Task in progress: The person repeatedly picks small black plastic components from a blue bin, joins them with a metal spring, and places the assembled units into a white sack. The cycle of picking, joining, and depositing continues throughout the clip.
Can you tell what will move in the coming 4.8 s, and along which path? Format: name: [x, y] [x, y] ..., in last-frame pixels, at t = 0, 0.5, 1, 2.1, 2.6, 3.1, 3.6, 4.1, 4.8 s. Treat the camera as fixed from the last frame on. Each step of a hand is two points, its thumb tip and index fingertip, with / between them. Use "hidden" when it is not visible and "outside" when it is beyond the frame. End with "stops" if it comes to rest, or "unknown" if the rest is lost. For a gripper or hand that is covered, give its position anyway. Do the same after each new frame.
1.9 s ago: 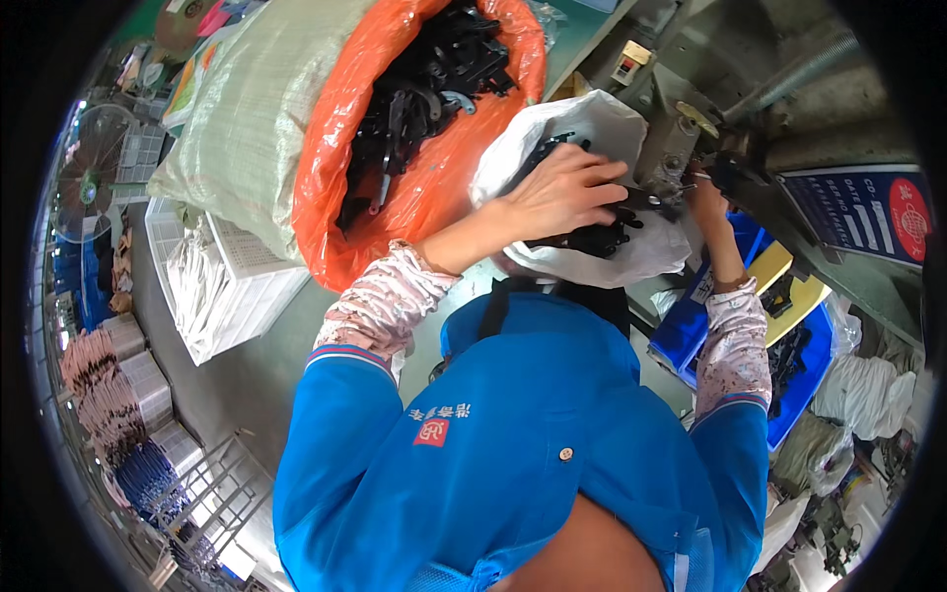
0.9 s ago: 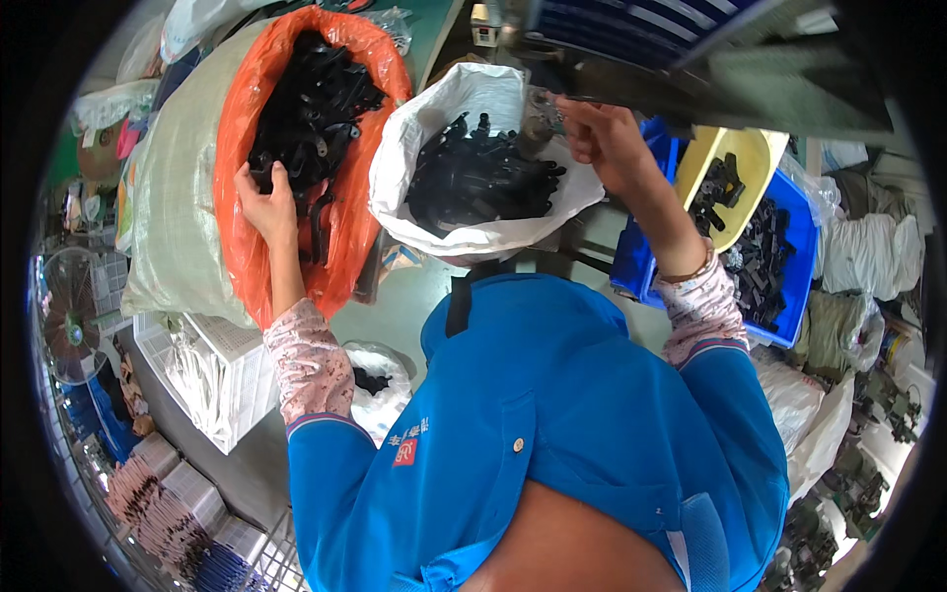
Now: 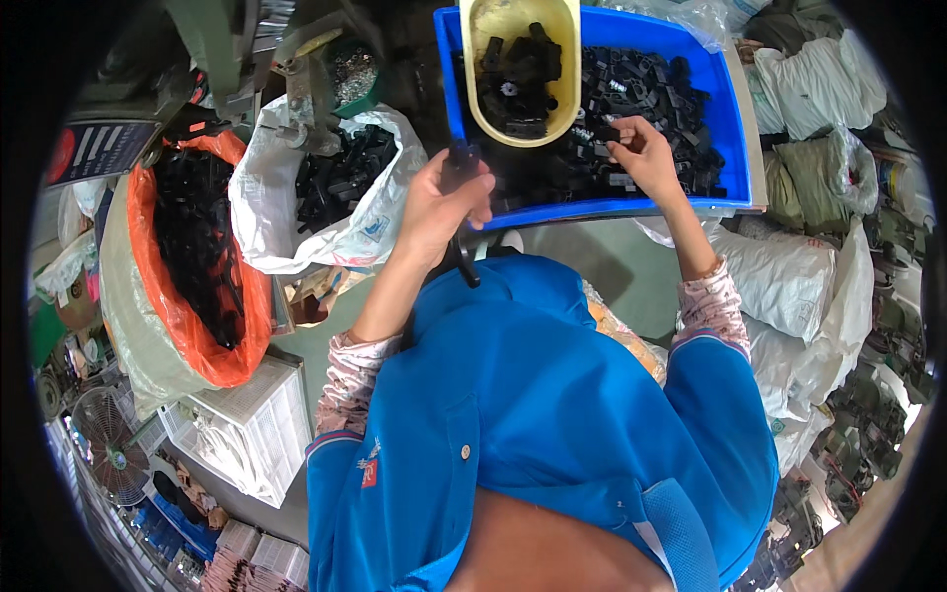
curved black plastic lever: [459, 185] [529, 183] [486, 183] [510, 184] [571, 159] [589, 154] [585, 153] [597, 152] [592, 162]
small black plastic block: [608, 133] [564, 198] [517, 184] [532, 185] [595, 174] [598, 175] [602, 176] stops
small metal coil spring: hidden hidden hidden [618, 145] [615, 161] [626, 154] [625, 157] [626, 159] [631, 162]
left hand: [491, 180]/[483, 171] [559, 175]/[547, 163] [510, 170]/[504, 154] [535, 173]/[538, 155] [610, 159]/[593, 143] [625, 161]/[609, 141] [619, 157]/[604, 147] [629, 172]/[614, 151] [625, 162]/[621, 157]
right hand: [610, 145]/[611, 128] [573, 212]/[575, 186] [612, 131]/[610, 128] [633, 144]/[630, 145] [627, 161]/[622, 166] [636, 165]/[637, 162] [636, 170]/[635, 161] [635, 163]/[627, 154] [643, 166]/[645, 154]

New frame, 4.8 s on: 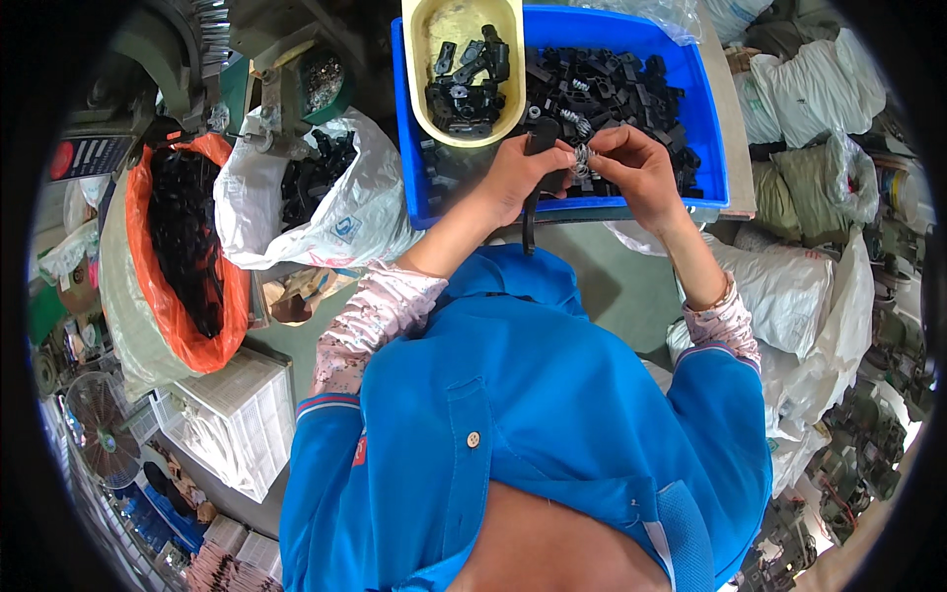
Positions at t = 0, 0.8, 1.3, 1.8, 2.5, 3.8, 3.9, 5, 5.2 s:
curved black plastic lever: [539, 160] [550, 159] [523, 148] [544, 143] [540, 152] [517, 171] [514, 169] [375, 189] [355, 190]
small black plastic block: [553, 181] hidden hidden hidden hidden [539, 176] [536, 176] [403, 176] [382, 171]
small metal coil spring: [582, 158] [583, 164] [584, 143] [581, 152] [579, 160] [561, 155] [560, 156] [404, 173] [382, 165]
left hand: [572, 158]/[572, 154] [573, 172]/[563, 153] [560, 146]/[556, 150] [575, 161]/[569, 154] [565, 161]/[559, 152] [546, 146]/[548, 153] [544, 146]/[546, 154] [421, 189]/[396, 152] [400, 186]/[370, 151]
right hand: [594, 162]/[596, 149] [591, 130]/[594, 168] [599, 135]/[598, 142] [590, 141]/[585, 153] [579, 131]/[581, 172] [578, 155]/[579, 151] [581, 156]/[582, 150] [423, 169]/[416, 164] [393, 159]/[392, 154]

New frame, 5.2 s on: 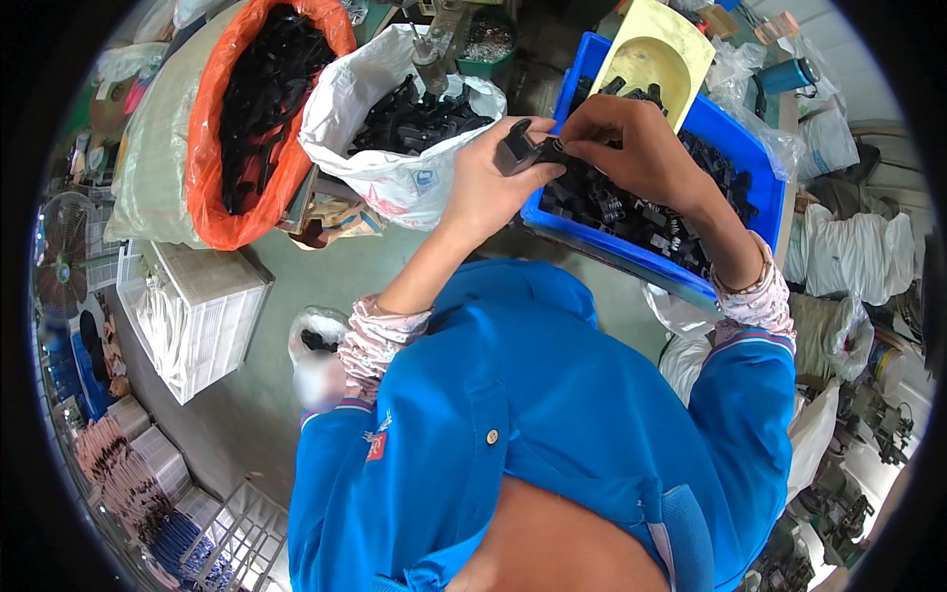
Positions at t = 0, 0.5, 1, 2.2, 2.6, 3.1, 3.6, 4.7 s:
curved black plastic lever: [513, 151] [479, 137] [453, 133] [502, 202] [510, 204] [518, 178] [500, 180] [422, 103]
small black plastic block: [549, 151] [509, 134] [501, 130] [559, 143] [554, 159] [542, 172] hidden hidden
small metal coil spring: [562, 147] [509, 129] [487, 116] [536, 155] [538, 174] hidden hidden hidden
left hand: [559, 172]/[547, 128] [515, 145]/[499, 115] [494, 128]/[482, 112] [514, 187]/[526, 170] [524, 191]/[533, 176] [531, 187]/[525, 173] [501, 183]/[485, 191] [434, 114]/[420, 109]
right hand: [577, 149]/[576, 143] [530, 130]/[527, 123] [523, 140]/[518, 125] [581, 136]/[570, 122] [571, 151]/[562, 141] [561, 175]/[551, 169] [621, 142]/[609, 126] [493, 57]/[497, 74]

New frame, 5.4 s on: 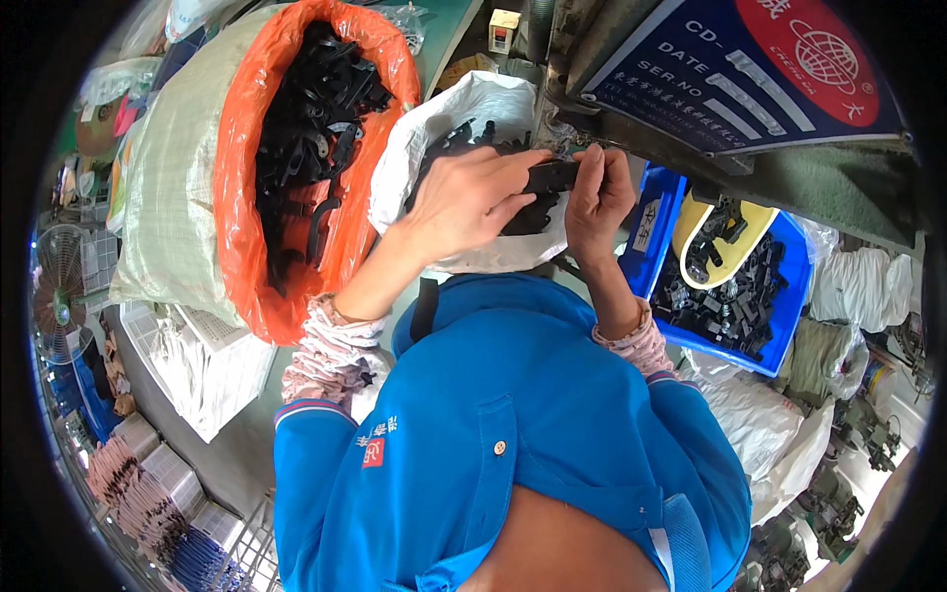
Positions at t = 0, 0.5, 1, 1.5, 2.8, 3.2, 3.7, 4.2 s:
curved black plastic lever: [533, 179] [534, 171] [537, 172] [542, 145] [523, 154] hidden hidden hidden
black plastic end fitting: [567, 175] [572, 172] [573, 170] [577, 146] [597, 133] hidden hidden hidden
curved black plastic lever: [317, 228] [317, 228] [317, 228] [317, 228] [317, 228] [319, 220] [352, 233] [486, 256]
left hand: [518, 197]/[538, 158] [516, 191]/[516, 175] [520, 193]/[530, 167] [532, 163]/[546, 132] [516, 182]/[510, 161] [326, 232]/[309, 208] [309, 233]/[346, 225] [476, 268]/[470, 225]
right hand: [591, 149]/[578, 166] [592, 152]/[585, 166] [602, 153]/[587, 166] [602, 141]/[589, 144] [594, 121]/[594, 106] [595, 111]/[599, 95] [578, 135]/[570, 129] [570, 189]/[578, 167]

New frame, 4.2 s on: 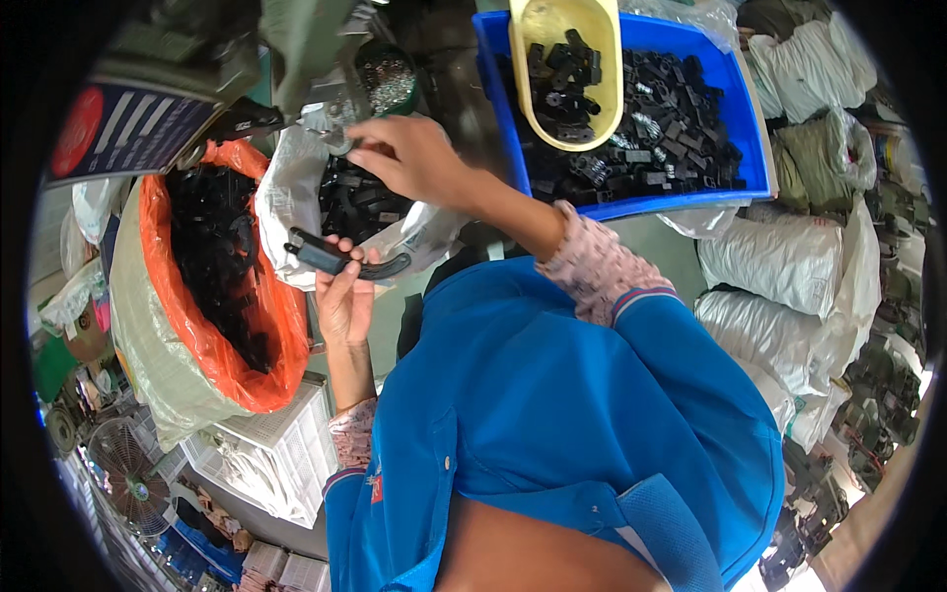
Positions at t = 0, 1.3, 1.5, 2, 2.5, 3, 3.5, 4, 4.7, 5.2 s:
curved black plastic lever: [337, 259] [578, 224] [544, 219] [505, 222] [474, 223] [446, 234] [431, 235] [421, 239] [460, 268] [491, 272]
small black plastic block: hidden [598, 243] [568, 232] [528, 205] [501, 202] [470, 195] [489, 191] [479, 188] [499, 156] [505, 174]
small metal coil spring: hidden hidden hidden [617, 164] [511, 201] [478, 194] [465, 196] [461, 204] [484, 174] [496, 199]
left hand: [355, 270]/[332, 240] [605, 245]/[596, 223] [570, 222]/[553, 205] [537, 219]/[520, 197] [514, 218]/[491, 194] [488, 210]/[461, 197] [460, 213]/[452, 206] [456, 216]/[451, 210] [453, 232]/[466, 214] [491, 238]/[496, 207]
right hand: [364, 160]/[361, 137] [614, 246]/[602, 245] [609, 172]/[604, 166] [613, 165]/[610, 159] [535, 199]/[526, 197] [498, 191]/[483, 157] [510, 186]/[496, 176] [501, 184]/[483, 172] [519, 135]/[499, 136] [517, 153]/[504, 149]

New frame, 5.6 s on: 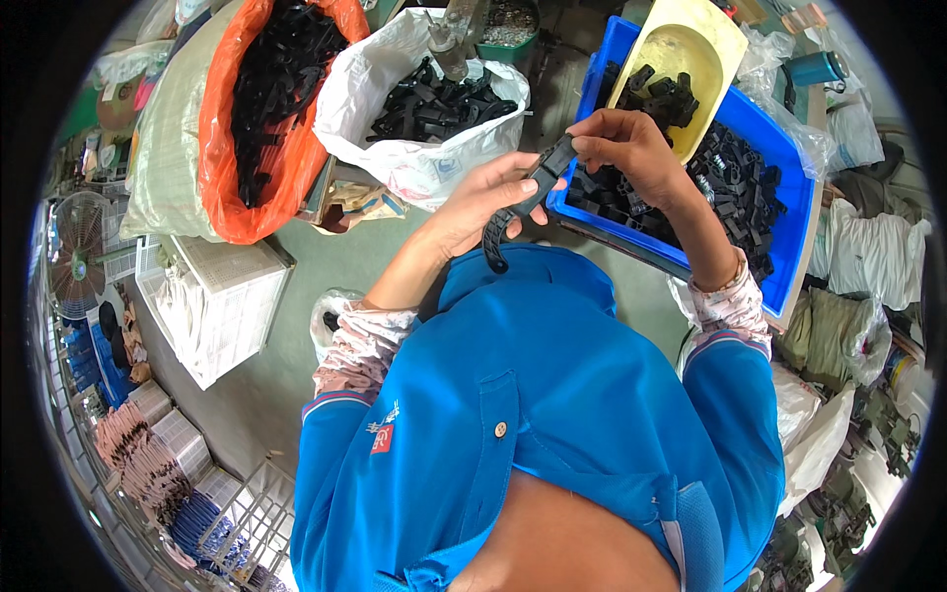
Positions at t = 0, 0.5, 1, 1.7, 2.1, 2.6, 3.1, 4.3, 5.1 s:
curved black plastic lever: [519, 200] [533, 192] [506, 169] [450, 103] [423, 85] [419, 47] [432, 39] hidden hidden
small black plastic block: [559, 154] [557, 180] hidden hidden hidden hidden hidden hidden hidden
black plastic end fitting: hidden hidden hidden [506, 79] [474, 61] [457, 37] [476, 39] hidden hidden
left hand: [536, 184]/[550, 169] [543, 189]/[532, 184] [512, 170]/[495, 178] [459, 122]/[441, 123] [429, 102]/[412, 101] [415, 68]/[393, 65] [426, 56]/[418, 41] [280, 84]/[274, 86] [278, 74]/[274, 91]
right hand: [576, 146]/[569, 139] [573, 184]/[562, 173] [645, 141]/[635, 115] [530, 63]/[525, 72] [484, 56]/[496, 52] [455, 47]/[470, 33] [489, 35]/[489, 37] [539, 35]/[542, 28] [469, 20]/[460, 22]

